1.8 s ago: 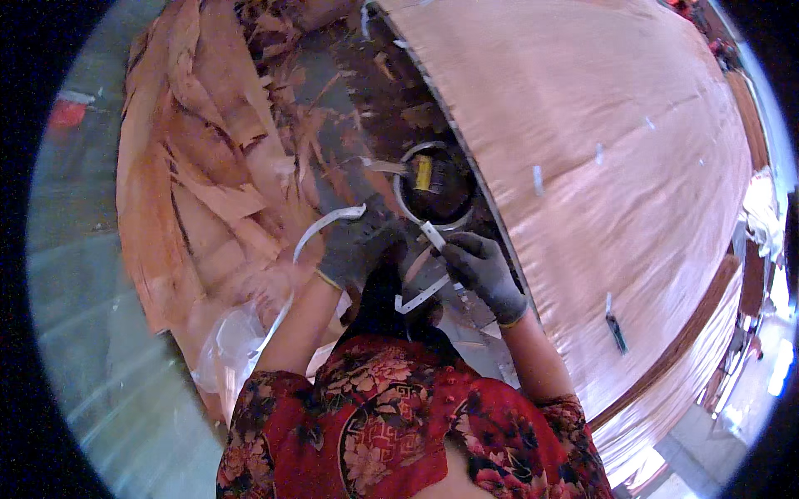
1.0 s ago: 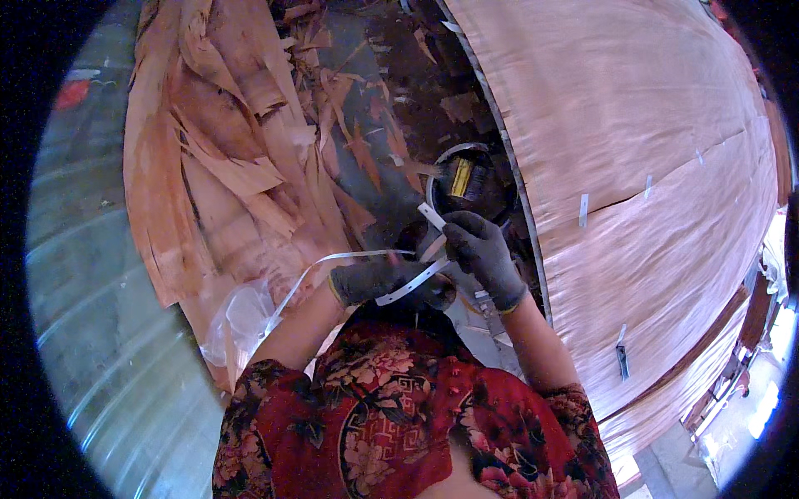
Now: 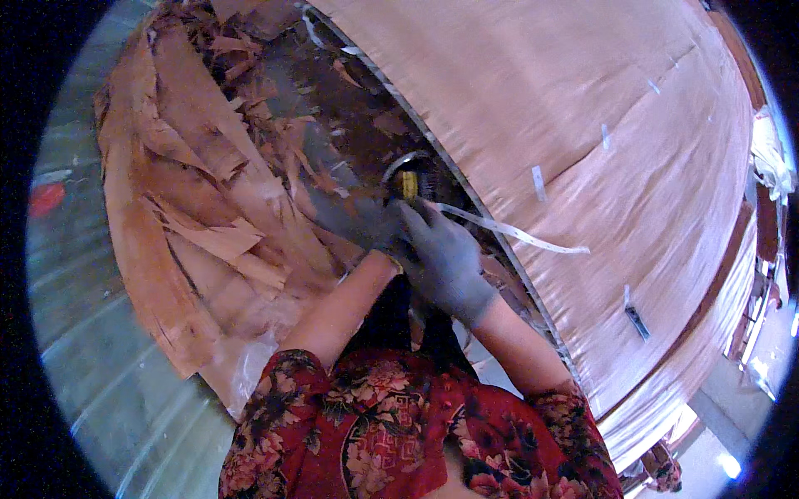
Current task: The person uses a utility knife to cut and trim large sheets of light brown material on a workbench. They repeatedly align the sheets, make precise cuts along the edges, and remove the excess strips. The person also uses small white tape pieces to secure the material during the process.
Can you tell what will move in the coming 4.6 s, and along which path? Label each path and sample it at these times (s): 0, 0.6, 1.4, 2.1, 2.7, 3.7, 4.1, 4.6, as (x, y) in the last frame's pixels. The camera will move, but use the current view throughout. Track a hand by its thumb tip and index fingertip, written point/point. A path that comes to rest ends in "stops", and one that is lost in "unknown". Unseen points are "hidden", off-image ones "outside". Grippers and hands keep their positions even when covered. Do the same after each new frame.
utility knife: (637, 322) (637, 322) (637, 322) (637, 322) (637, 322) (592, 275) (580, 274) (649, 247)
short white tape strip: (506, 230) (528, 244) (226, 239) (497, 370) (583, 404) (610, 416) (629, 398) (707, 312)
yellow brush with wooden handle: (408, 186) (448, 215) (399, 202) (399, 202) (399, 202) hidden hidden hidden
left hand: (420, 204)/(419, 213) (416, 207)/(408, 210) (195, 276)/(191, 280) (498, 355)/(489, 378) (618, 377)/(608, 400) (608, 259)/(591, 253) (585, 267)/(574, 257) (654, 226)/(650, 215)
right hand: (402, 246)/(402, 210) (429, 221)/(437, 191) (387, 252)/(374, 232) (497, 383)/(494, 365) (555, 432)/(558, 429) (619, 426)/(617, 424) (629, 397)/(627, 395) (715, 308)/(712, 306)

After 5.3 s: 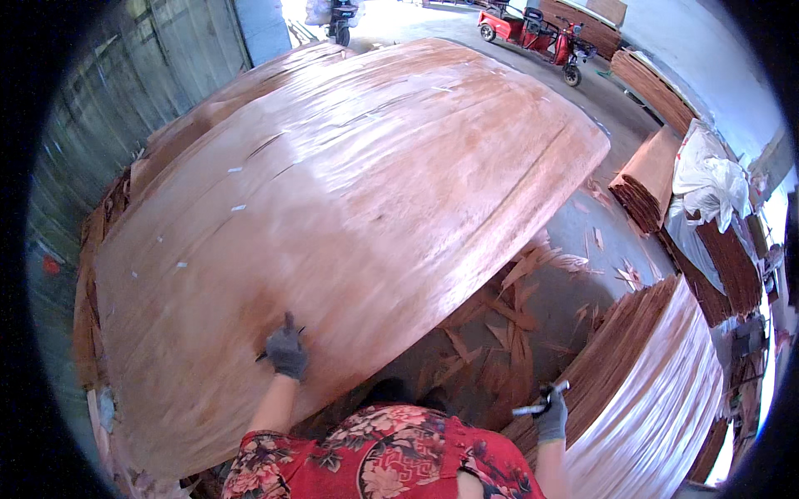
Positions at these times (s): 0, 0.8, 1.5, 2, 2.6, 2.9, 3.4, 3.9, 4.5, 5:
utility knife: (277, 347) (333, 366) (389, 380) (408, 407) (429, 436) (403, 396) (348, 295) (298, 177) (313, 173) (310, 179)
short white tape strip: (534, 407) (546, 240) (544, 225) (588, 201) (585, 281) (578, 284) (516, 193) (526, 195) (528, 72) (481, 84)
large taped veneer sheet: (325, 218) (421, 171) (431, 156) (410, 187) (388, 214) (379, 212) (382, 181) (398, 181) stops
left hand: (295, 336)/(287, 310) (324, 333)/(296, 340) (375, 327)/(358, 330) (366, 384)/(347, 383) (396, 417)/(378, 418) (385, 419)/(375, 421) (338, 351)/(318, 339) (314, 176)/(314, 161) (322, 180)/(317, 169) (319, 182)/(318, 176)
right hand: (556, 389)/(551, 385) (553, 222)/(547, 222) (558, 191)/(551, 192) (599, 180)/(591, 180) (588, 256)/(584, 256) (583, 254)/(580, 257) (506, 154)/(499, 161) (504, 155)/(501, 165) (524, 75)/(525, 69) (480, 100)/(483, 94)

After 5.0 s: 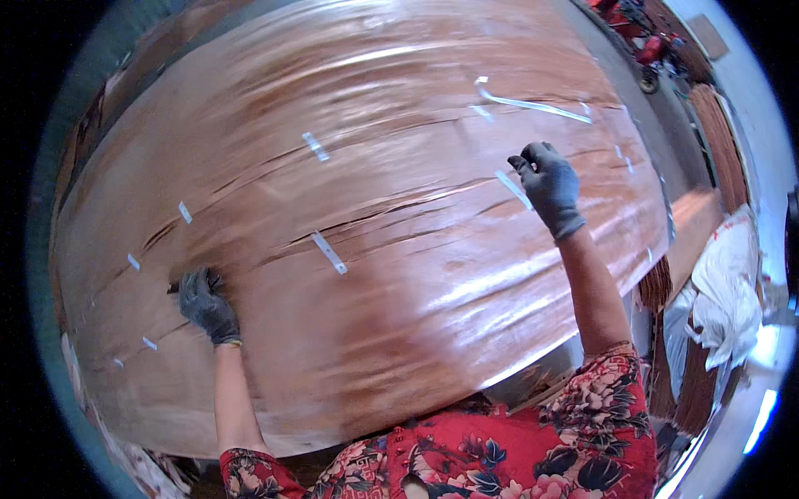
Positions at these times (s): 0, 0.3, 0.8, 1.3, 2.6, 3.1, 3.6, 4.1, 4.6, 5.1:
utility knife: (194, 286) (193, 273) (500, 392) (489, 384) (477, 307) (491, 282) (472, 344) (576, 390) (594, 434) (612, 437)
long rectangular veneer piece: hidden hidden (520, 293) (520, 293) (520, 293) (518, 291) (507, 335) (615, 365) (597, 421) outside
wide veneer piece: hidden hidden hidden hidden hidden hidden hidden hidden (553, 304) (376, 304)
narrow tapered veneer strip: hidden hidden hidden hidden hidden hidden (506, 347) (610, 355) (629, 357) (616, 475)
left hand: (210, 278)/(207, 269) (213, 271)/(211, 264) (458, 434)/(479, 429) (567, 262)/(592, 241) (544, 289)/(539, 253) (544, 272)/(543, 238) (575, 268)/(578, 233) (561, 267)/(579, 245) (569, 381)/(576, 347) outside
right hand: (518, 161)/(529, 148) (509, 239)/(513, 217) (477, 398)/(464, 393) (486, 384)/(482, 381) (480, 313)/(478, 310) (481, 272)/(479, 272) (475, 352)/(475, 350) (576, 390)/(583, 383) (587, 439)/(592, 429) (592, 438)/(617, 410)

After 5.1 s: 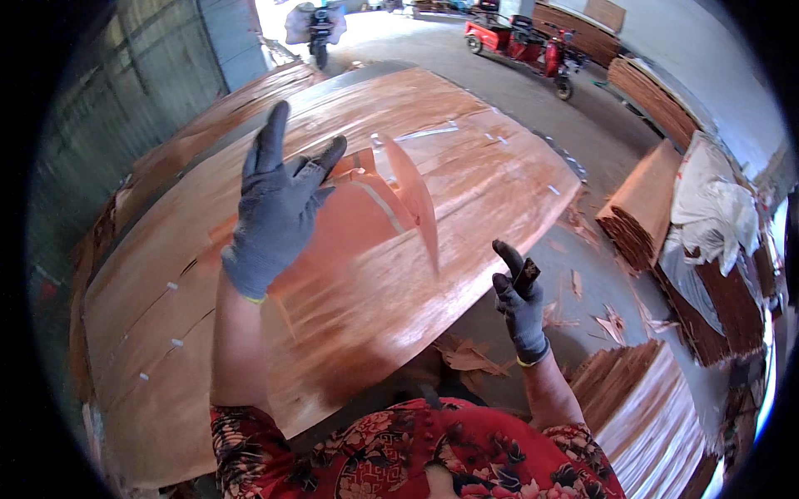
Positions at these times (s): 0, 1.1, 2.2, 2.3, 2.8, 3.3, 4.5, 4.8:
utility knife: (526, 277) (432, 225) hidden hidden (408, 207) (396, 226) (399, 224) (390, 215)
long rectangular veneer piece: (343, 231) (426, 175) (298, 299) (296, 301) (319, 219) (311, 208) (332, 279) (325, 254)
wide veneer piece: (318, 243) (293, 279) (266, 333) (224, 329) (184, 334) stops
narrow tapered veneer strip: (415, 200) (410, 289) (373, 292) (381, 278) (422, 219) (383, 226) (457, 175) (457, 175)
left hand: (325, 185)/(344, 143) (291, 214)/(295, 183) (201, 311)/(207, 333) (159, 345)/(158, 351) (192, 333)/(150, 322) (343, 230)/(347, 216) (382, 284)/(359, 263) (351, 297)/(328, 270)
right hand: (497, 280)/(503, 247) (403, 229)/(402, 193) (354, 273)/(351, 266) (357, 248)/(355, 242) (395, 228)/(407, 225) (384, 232)/(381, 234) (396, 237)/(394, 232) (391, 242)/(381, 223)

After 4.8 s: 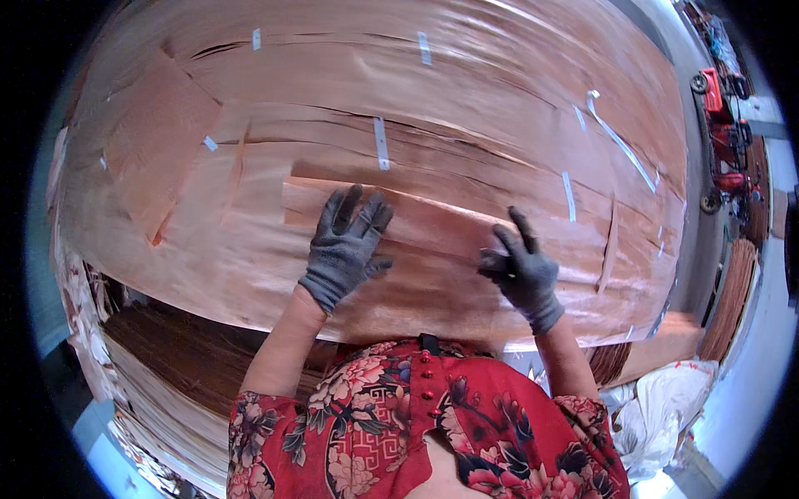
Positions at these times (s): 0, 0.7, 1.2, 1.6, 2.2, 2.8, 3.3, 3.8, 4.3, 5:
utility knife: (522, 231) (538, 214) (545, 185) (548, 160) (546, 144) (476, 139) (469, 132) (435, 130) (432, 128) (352, 125)
long rectangular veneer piece: (399, 225) (415, 233) (417, 196) (422, 160) (438, 155) (436, 143) (423, 150) (423, 137) (419, 147) (419, 147)
left hand: (386, 259)/(387, 206) (316, 189)/(326, 163) (311, 145)/(327, 116) (323, 106)/(318, 52) (395, 154)/(380, 106) (373, 154)/(362, 106) (360, 171)/(356, 141) (353, 166)/(342, 131) (350, 155)/(317, 96) (342, 138)/(317, 99)
right hand: (488, 257)/(503, 228) (516, 229)/(514, 230) (528, 201)/(528, 201) (531, 169)/(528, 168) (534, 148)/(537, 149) (477, 132)/(462, 150) (460, 140)/(459, 147) (431, 170)/(433, 137) (423, 138)/(427, 118) (363, 135)/(372, 131)

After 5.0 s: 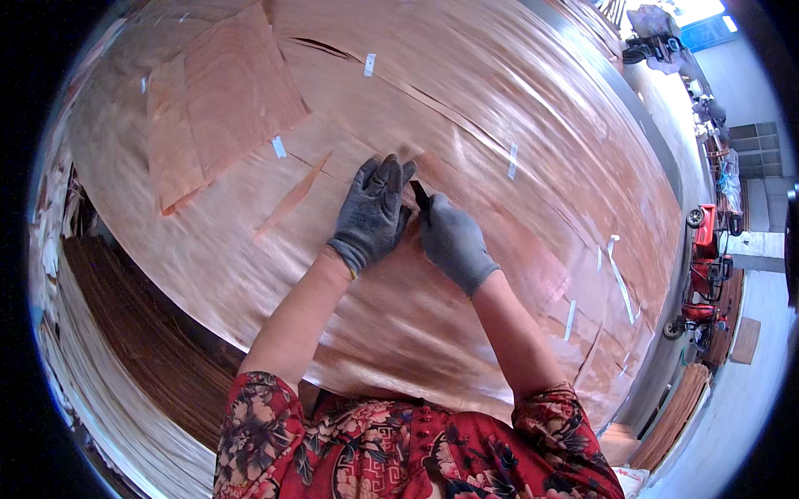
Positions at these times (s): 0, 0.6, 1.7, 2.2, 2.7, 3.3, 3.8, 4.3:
utility knife: (422, 200) (430, 225) (530, 295) (573, 300) (502, 230) (453, 188) (499, 232) (535, 280)
left hand: (409, 208)/(406, 163) (403, 207)/(409, 161) (413, 225)/(399, 162) (412, 223)/(401, 161) (430, 225)/(406, 159) (429, 228)/(400, 158) (424, 226)/(411, 170) (415, 222)/(409, 167)
right hand: (429, 214)/(437, 213) (437, 247)/(444, 242) (530, 298)/(528, 295) (572, 303)/(571, 301) (511, 245)/(512, 238) (440, 194)/(440, 194) (497, 232)/(500, 230) (542, 292)/(544, 289)

